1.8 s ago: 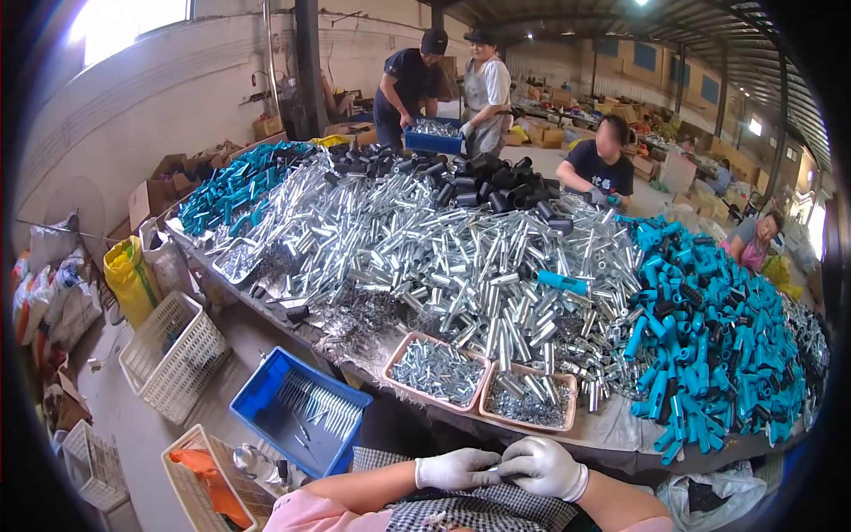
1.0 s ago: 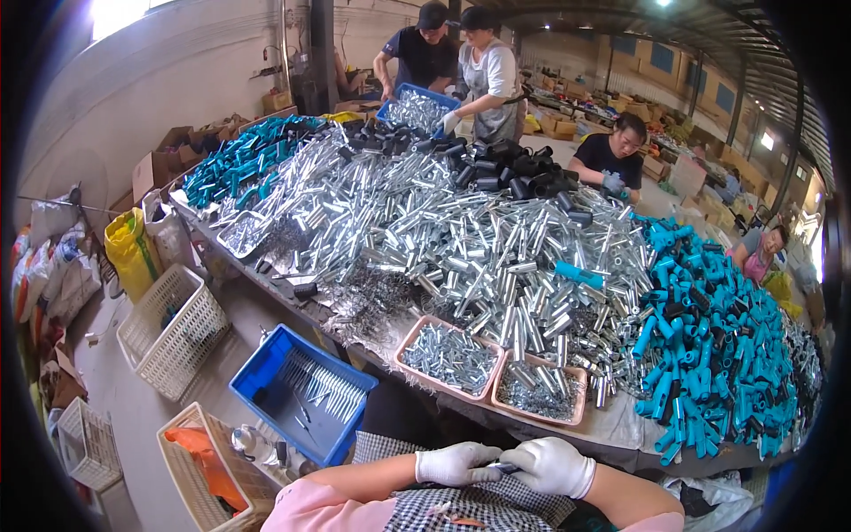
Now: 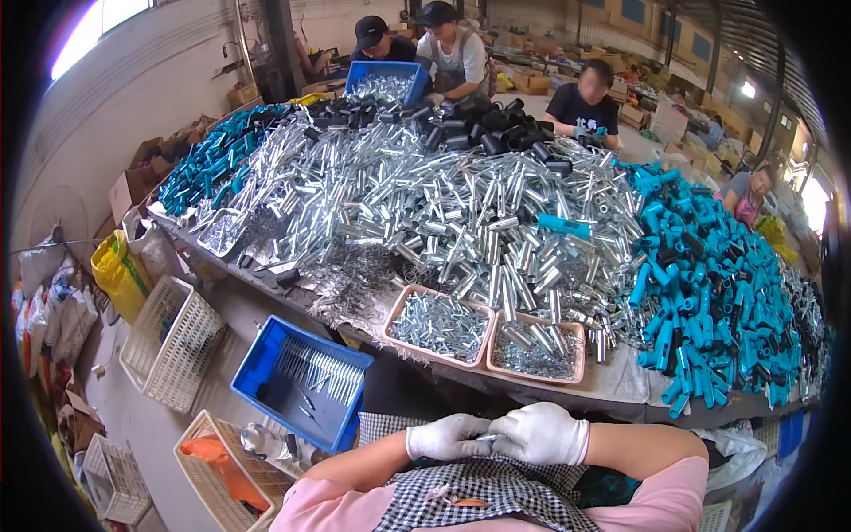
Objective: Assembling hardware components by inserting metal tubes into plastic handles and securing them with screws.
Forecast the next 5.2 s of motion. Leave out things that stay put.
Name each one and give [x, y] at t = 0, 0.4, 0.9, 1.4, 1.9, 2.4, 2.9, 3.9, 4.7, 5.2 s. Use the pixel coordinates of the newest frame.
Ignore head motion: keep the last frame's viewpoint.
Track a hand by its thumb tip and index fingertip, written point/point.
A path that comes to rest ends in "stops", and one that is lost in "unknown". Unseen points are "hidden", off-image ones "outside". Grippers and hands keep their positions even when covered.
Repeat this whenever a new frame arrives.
silver metal tube assembly: [489, 438] [483, 441] [483, 442] [481, 440] [489, 436] [487, 435] [485, 432] [506, 432] [511, 437] [506, 440]
left hand: [489, 454]/[502, 437] [489, 460]/[492, 451] [490, 459]/[487, 453] [487, 458]/[490, 450] [489, 454]/[493, 445] [489, 452]/[497, 442] [488, 446]/[497, 438] [502, 450]/[501, 444] [503, 457]/[503, 449] [498, 461]/[501, 452]
right hand: [494, 450]/[496, 435] [494, 451]/[491, 439] [493, 451]/[490, 440] [492, 448]/[491, 437] [493, 438]/[497, 426] [493, 437]/[497, 429] [497, 437]/[493, 427] [513, 444]/[509, 421] [515, 448]/[519, 430] [510, 451]/[523, 436]

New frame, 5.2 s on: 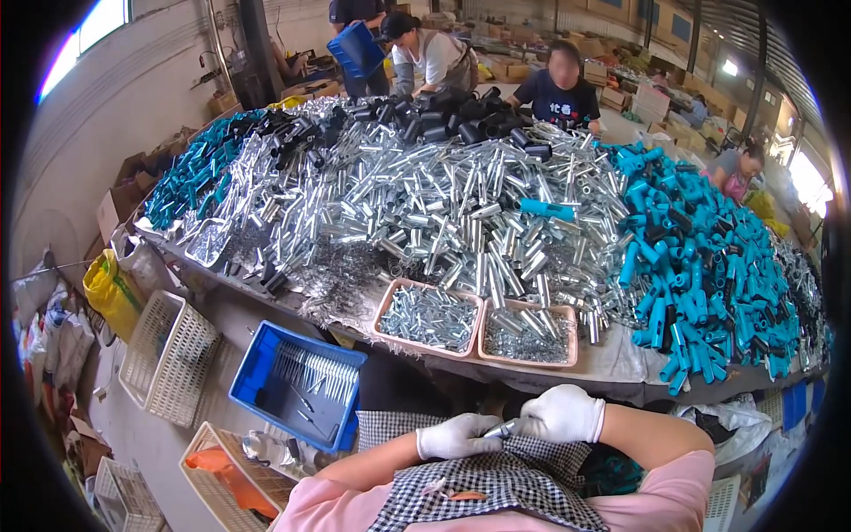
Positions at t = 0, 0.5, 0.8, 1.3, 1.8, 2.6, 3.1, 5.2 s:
silver metal tube assembly: [505, 428] [505, 426] [505, 426] [507, 428] [503, 427] [503, 425] [496, 402] hidden
left hand: [499, 449]/[501, 441] [500, 441]/[498, 437] [500, 443]/[500, 437] [502, 446]/[508, 435] [501, 442]/[500, 439] [499, 441]/[499, 438] [485, 422]/[487, 420] [509, 427]/[511, 414]
right hand: [510, 439]/[522, 423] [508, 437]/[513, 419] [508, 440]/[504, 411] [515, 439]/[506, 415] [510, 438]/[524, 422] [506, 436]/[519, 424] [494, 422]/[499, 394] [501, 424]/[501, 427]

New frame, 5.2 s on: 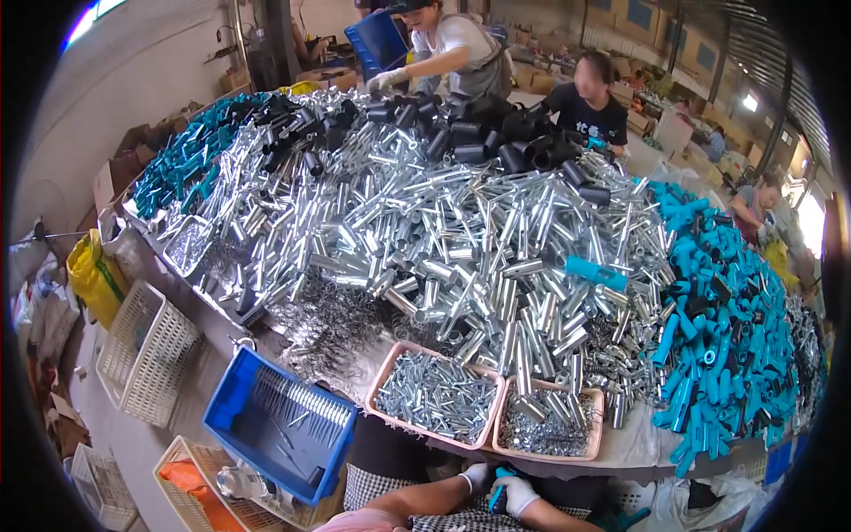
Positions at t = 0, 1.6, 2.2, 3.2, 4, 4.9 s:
left hand: [504, 484]/[508, 470] [495, 458]/[512, 464] [506, 483]/[511, 475] [499, 457]/[516, 460] [440, 470]/[457, 468] [509, 484]/[524, 485]
right hand: [496, 481]/[496, 483] [500, 480]/[498, 481] [502, 483]/[500, 486] [491, 441]/[485, 445] [427, 427]/[421, 430] [431, 456]/[428, 459]

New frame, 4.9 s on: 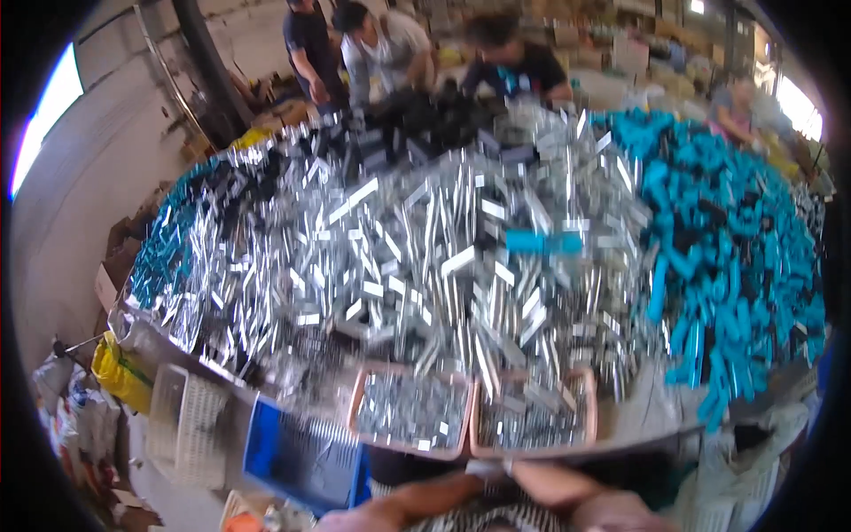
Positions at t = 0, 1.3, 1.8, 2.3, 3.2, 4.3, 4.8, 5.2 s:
teal plastic handle with black grip: hidden outside [670, 464] hidden hidden hidden hidden hidden
slotted silver metal tube: hidden hidden hidden hidden hidden [441, 313] [554, 363] [547, 527]
slim silver metal rod: hidden hidden hidden hidden hidden [346, 399] [412, 370] hidden
left hand: [516, 474]/[533, 469] [533, 487]/[545, 492] [529, 428]/[538, 415] [551, 438]/[549, 428] [386, 390]/[359, 373] [368, 395]/[368, 387] [387, 365]/[390, 361] [390, 383]/[342, 358]
right hand: [426, 470]/[427, 472] outside/[557, 526] [655, 474]/[655, 472] [643, 471]/[648, 459] [434, 379]/[448, 339] [434, 330]/[449, 306] [549, 368]/[565, 350] [559, 524]/[555, 515]

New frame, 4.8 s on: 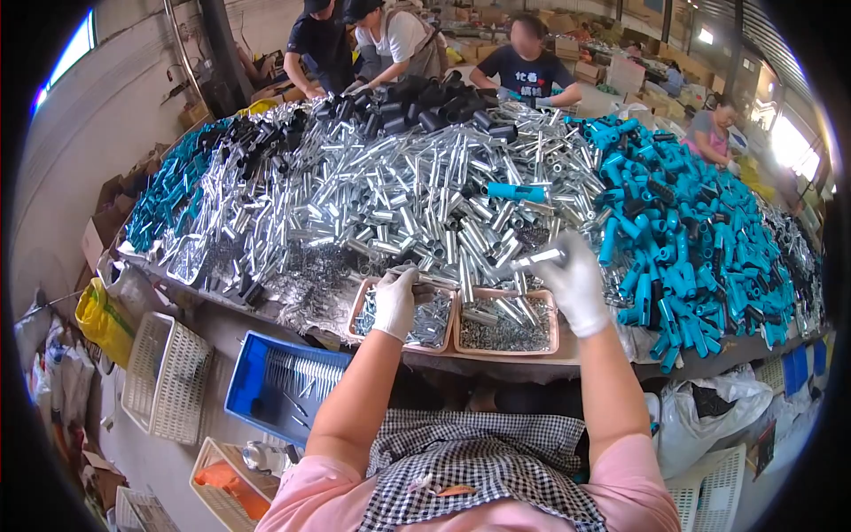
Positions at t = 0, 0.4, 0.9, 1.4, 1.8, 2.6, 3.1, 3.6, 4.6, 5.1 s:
slotted silver metal tube: [539, 258] [531, 389] [540, 389] [550, 389] [514, 366] [494, 385] [459, 413] [475, 404] [450, 405] [455, 404]
metal plunger pin with thin tip: hidden hidden hidden hidden hidden hidden hidden [304, 397] [299, 376] [295, 358]
left hand: [410, 269]/[412, 269] [410, 283]/[376, 258] [508, 328]/[503, 299] [467, 303]/[468, 283] [462, 373]/[464, 344] [484, 403]/[473, 381] [448, 424]/[436, 383] [307, 394]/[306, 393] [298, 355]/[302, 355] [301, 359]/[299, 356]
right hand: [535, 260]/[546, 250] [541, 387]/[538, 379] outside [578, 406]/[595, 398] [542, 378]/[558, 372] [489, 396]/[474, 344] [469, 424]/[469, 411] [480, 418]/[481, 404] [452, 417]/[456, 401] [460, 419]/[464, 399]

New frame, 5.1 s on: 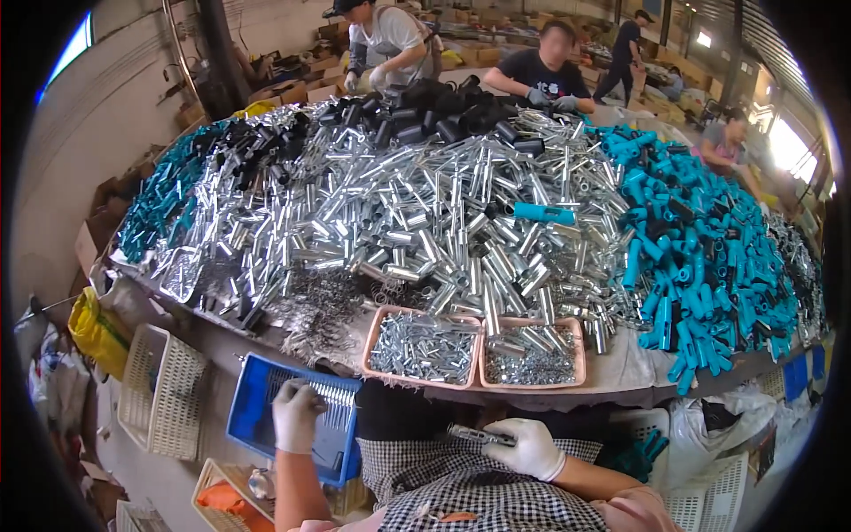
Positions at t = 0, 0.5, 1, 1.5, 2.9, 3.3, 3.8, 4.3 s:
slotted silver metal tube: [479, 436] [548, 426] [541, 430] [544, 424] [536, 431] [556, 424] [584, 411] [613, 380]
metal plunger pin with thin tip: [303, 388] [475, 388] [470, 396] [492, 403] hidden hidden hidden hidden
left hand: [309, 389]/[307, 386] [464, 372]/[458, 365] [448, 380]/[443, 374] [475, 387]/[486, 395] [493, 407]/[500, 415] [524, 401]/[532, 405] [565, 383]/[565, 380] [679, 445]/[709, 407]
right hand: [485, 452]/[488, 431] [547, 441]/[557, 422] [543, 445]/[555, 425] [544, 436]/[556, 419] [541, 446]/[554, 428] [553, 443]/[569, 416] [579, 427]/[589, 405] [613, 394]/[615, 383]

